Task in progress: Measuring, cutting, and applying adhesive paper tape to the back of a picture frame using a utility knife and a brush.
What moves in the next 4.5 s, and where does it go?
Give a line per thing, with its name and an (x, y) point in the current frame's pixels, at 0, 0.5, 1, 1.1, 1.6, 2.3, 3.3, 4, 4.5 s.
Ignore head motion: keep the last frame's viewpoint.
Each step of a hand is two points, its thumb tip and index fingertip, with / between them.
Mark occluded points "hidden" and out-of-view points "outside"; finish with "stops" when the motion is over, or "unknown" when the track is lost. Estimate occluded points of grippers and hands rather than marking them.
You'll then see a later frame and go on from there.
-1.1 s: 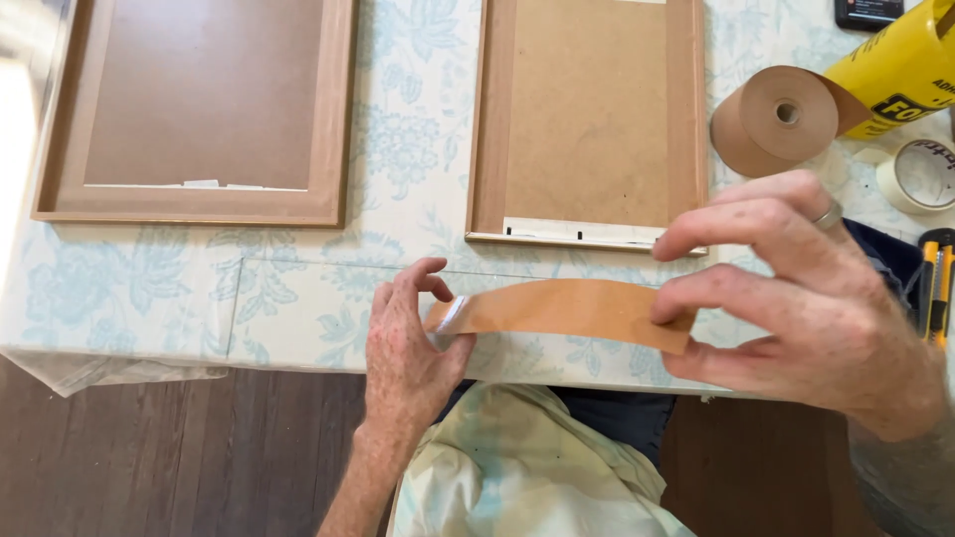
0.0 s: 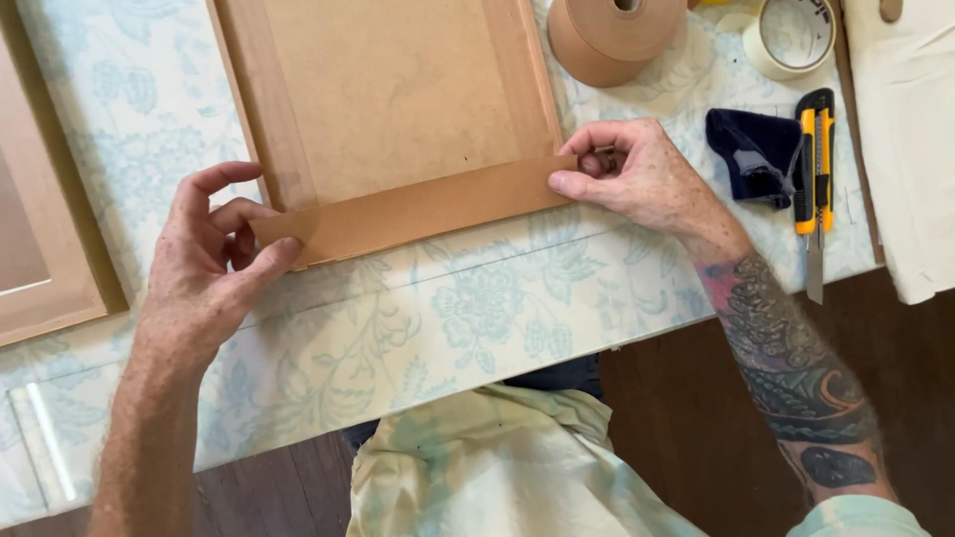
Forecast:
strip of brown paper tape: (418, 210) (421, 211) (423, 210) (423, 210) (424, 210) (424, 209) (436, 204) stops
left hand: (289, 242)/(262, 175) (299, 246)/(273, 180) (300, 247)/(275, 179) (300, 247)/(275, 179) (301, 247)/(276, 179) (302, 247)/(277, 176) (287, 245)/(267, 171) (281, 254)/(265, 177) (294, 274)/(263, 241)
right hand: (553, 181)/(559, 173) (554, 184)/(562, 173) (557, 191)/(564, 173) (556, 191)/(563, 173) (557, 193)/(564, 171) (570, 167)/(588, 138) (576, 195)/(591, 148) (576, 191)/(596, 145) (578, 190)/(598, 144)

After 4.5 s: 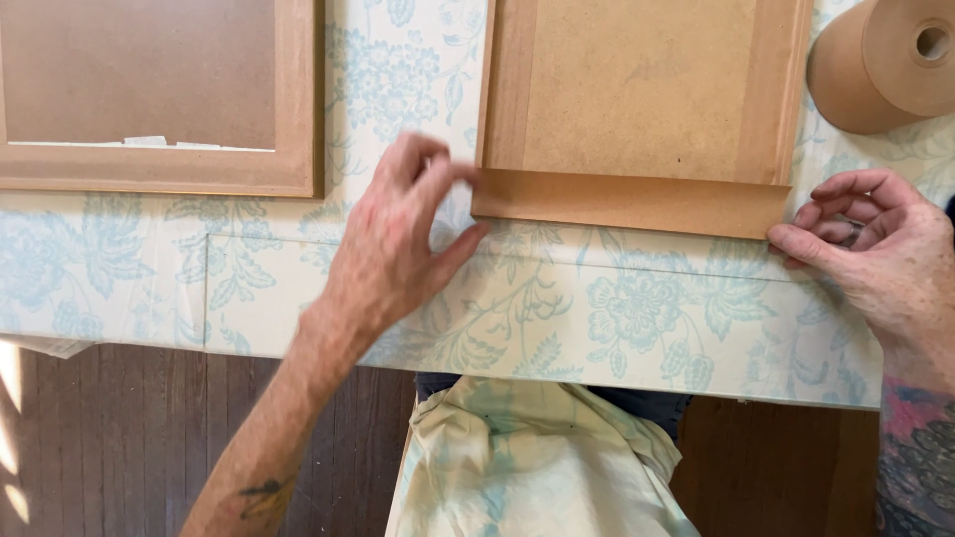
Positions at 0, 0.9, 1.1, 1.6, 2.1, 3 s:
left hand: (478, 222)/(474, 183) (454, 202)/(464, 208) (472, 214)/(467, 209) (549, 266)/(541, 213) (535, 267)/(517, 212) (452, 166)/(448, 103)
right hand: (776, 234)/(819, 194) (776, 239)/(822, 198) (776, 240)/(825, 203) (608, 270)/(588, 247) (651, 286)/(653, 243) (871, 203)/(876, 158)

